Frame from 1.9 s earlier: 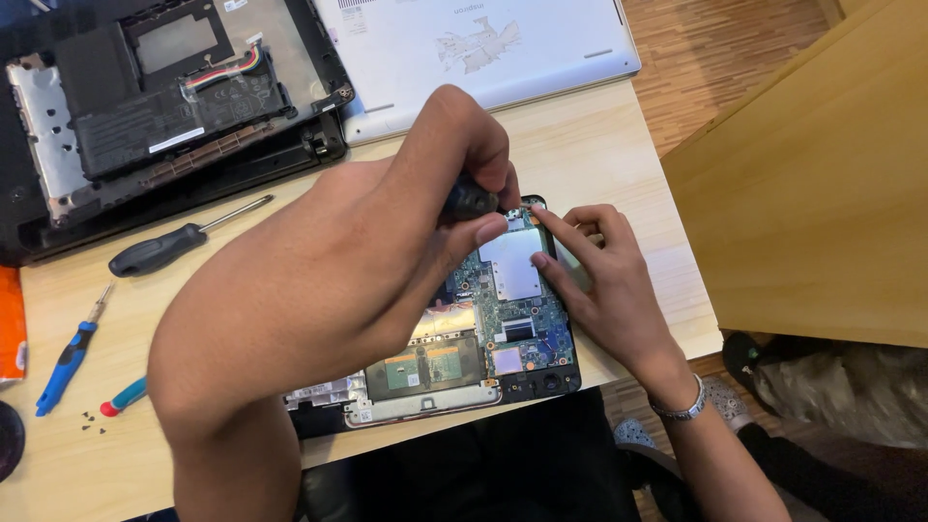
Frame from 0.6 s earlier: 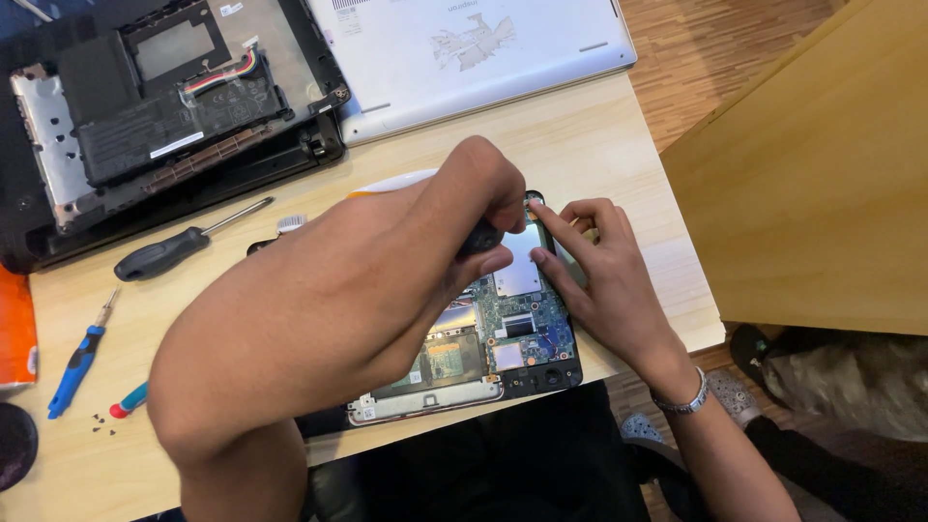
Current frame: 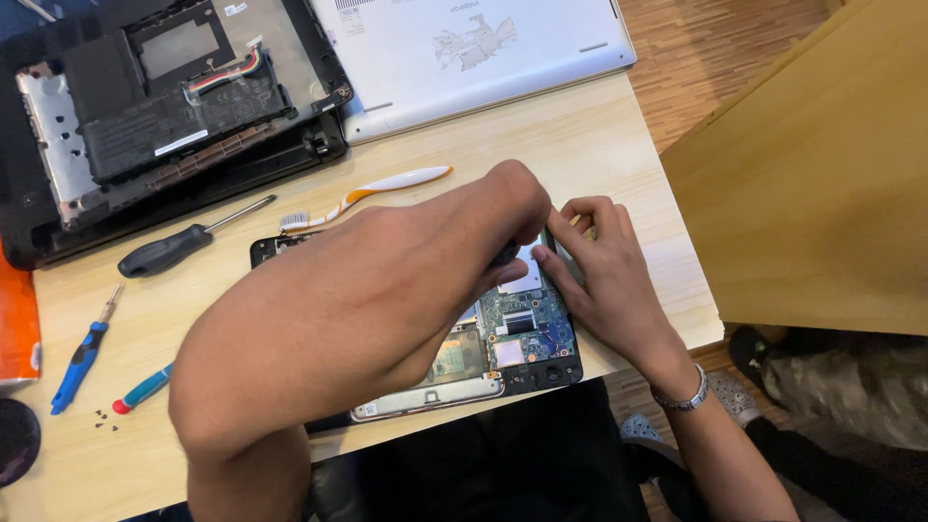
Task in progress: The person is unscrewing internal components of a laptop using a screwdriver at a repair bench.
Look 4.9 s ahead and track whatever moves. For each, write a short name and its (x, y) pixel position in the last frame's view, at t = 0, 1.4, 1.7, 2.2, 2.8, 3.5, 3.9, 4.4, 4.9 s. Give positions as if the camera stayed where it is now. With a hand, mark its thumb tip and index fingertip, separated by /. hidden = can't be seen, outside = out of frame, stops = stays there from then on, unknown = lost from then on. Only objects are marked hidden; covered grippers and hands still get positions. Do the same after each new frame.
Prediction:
long black-handled screwdriver: (506, 252) (553, 121) (574, 117) (558, 101) (583, 107) (564, 77) (553, 106) (542, 135) (552, 136)
left hand: (475, 270)/(488, 259) (618, 84)/(603, 38) (557, 91)/(626, 16) (653, 48)/(592, 16) (679, 69)/(637, 39) (610, 75)/(601, 87) (638, 43)/(614, 47) (581, 65)/(587, 53) (574, 71)/(577, 62)
right hand: (538, 249)/(541, 222) (533, 173)/(529, 174) (529, 175)/(529, 171) (534, 159)/(563, 187) (566, 173)/(587, 201) (553, 168)/(561, 192) (557, 164)/(601, 209) (529, 170)/(532, 172) (563, 181)/(591, 207)

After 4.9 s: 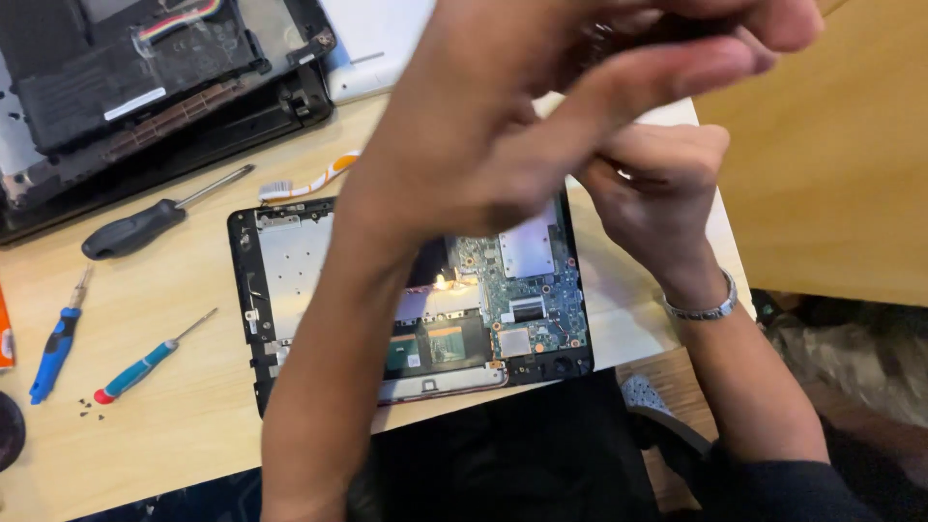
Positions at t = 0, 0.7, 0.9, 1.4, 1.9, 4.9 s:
long black-handled screwdriver: (597, 119) (614, 121) (619, 121) hidden hidden hidden
left hand: (637, 24)/(641, 10) (625, 131)/(700, 13) (664, 46)/outside (565, 128)/(689, 3) (672, 77)/outside unknown
right hand: (589, 155)/(621, 187) (609, 154)/(645, 210) (553, 145)/(574, 166) (596, 161)/(635, 199) (589, 157)/(639, 207) (561, 178)/(539, 149)

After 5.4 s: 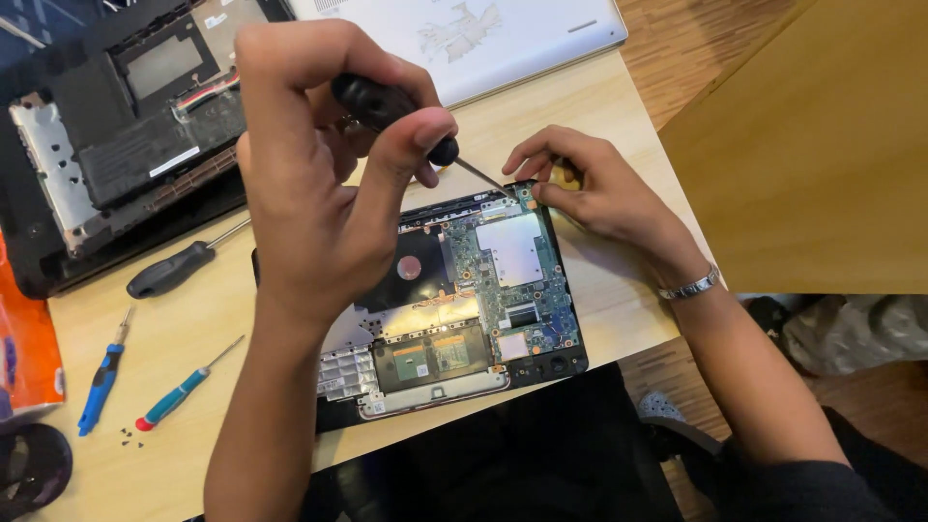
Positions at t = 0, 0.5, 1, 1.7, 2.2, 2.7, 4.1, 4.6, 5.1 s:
long black-handled screwdriver: (435, 145) (471, 130) (472, 132) (475, 136) (489, 110) (556, 114) (580, 106) hidden hidden
left hand: (435, 104)/(379, 80) (457, 90)/(411, 66) (464, 95)/(413, 70) (474, 103)/(448, 83) (545, 61)/(495, 86) (438, 79)/(524, 53) (552, 73)/(581, 47) unknown
right hand: (536, 190)/(510, 170) (542, 189)/(512, 175) (539, 189)/(512, 177) (539, 190)/(512, 178) (541, 188)/(516, 177) (547, 189)/(520, 182) (544, 190)/(517, 179) (542, 191)/(517, 177) (539, 187)/(530, 185)

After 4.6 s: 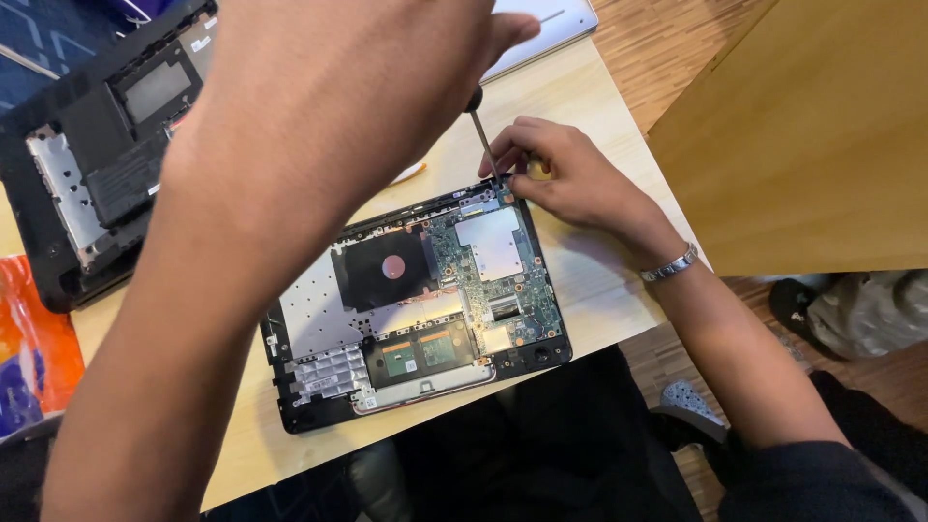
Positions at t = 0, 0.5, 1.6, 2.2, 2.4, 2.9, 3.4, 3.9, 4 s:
long black-handled screwdriver: hidden hidden outside (550, 27) (531, 37) (478, 65) (517, 50) (523, 49) (560, 23)
right hand: (512, 180)/(486, 168) (511, 176)/(502, 175) (524, 168)/(518, 147) (543, 170)/(548, 175) (549, 171)/(554, 176) (573, 187)/(580, 191) (574, 190)/(582, 195) (543, 166)/(551, 174) (541, 165)/(550, 174)

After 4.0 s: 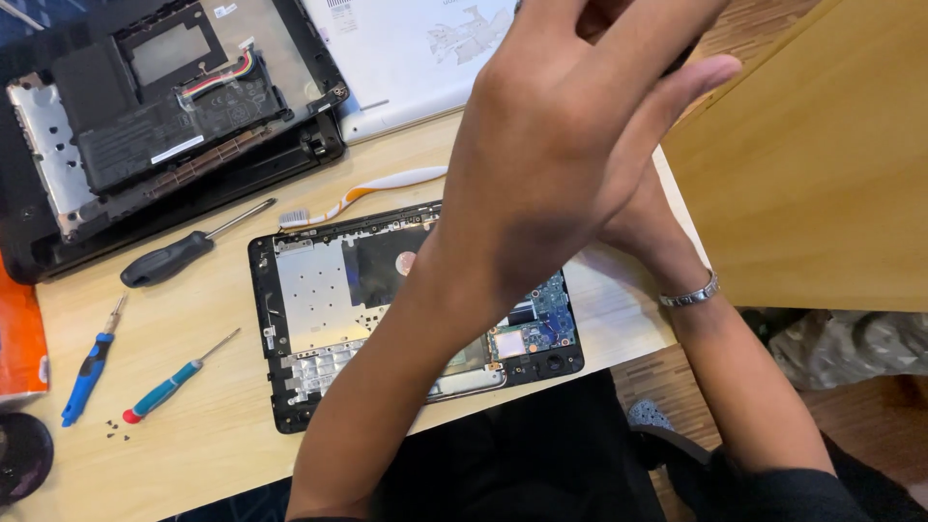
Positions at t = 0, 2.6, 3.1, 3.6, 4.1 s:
long black-handled screwdriver: (679, 58) hidden (614, 72) (626, 88) hidden
left hand: (709, 58)/outside (583, 37)/(561, 42) (643, 73)/(657, 75) (692, 88)/(697, 62) (680, 32)/(649, 33)
right hand: (568, 186)/(578, 196) (555, 173)/(578, 194) (559, 176)/(597, 204) (573, 182)/(598, 205) (547, 176)/(568, 197)

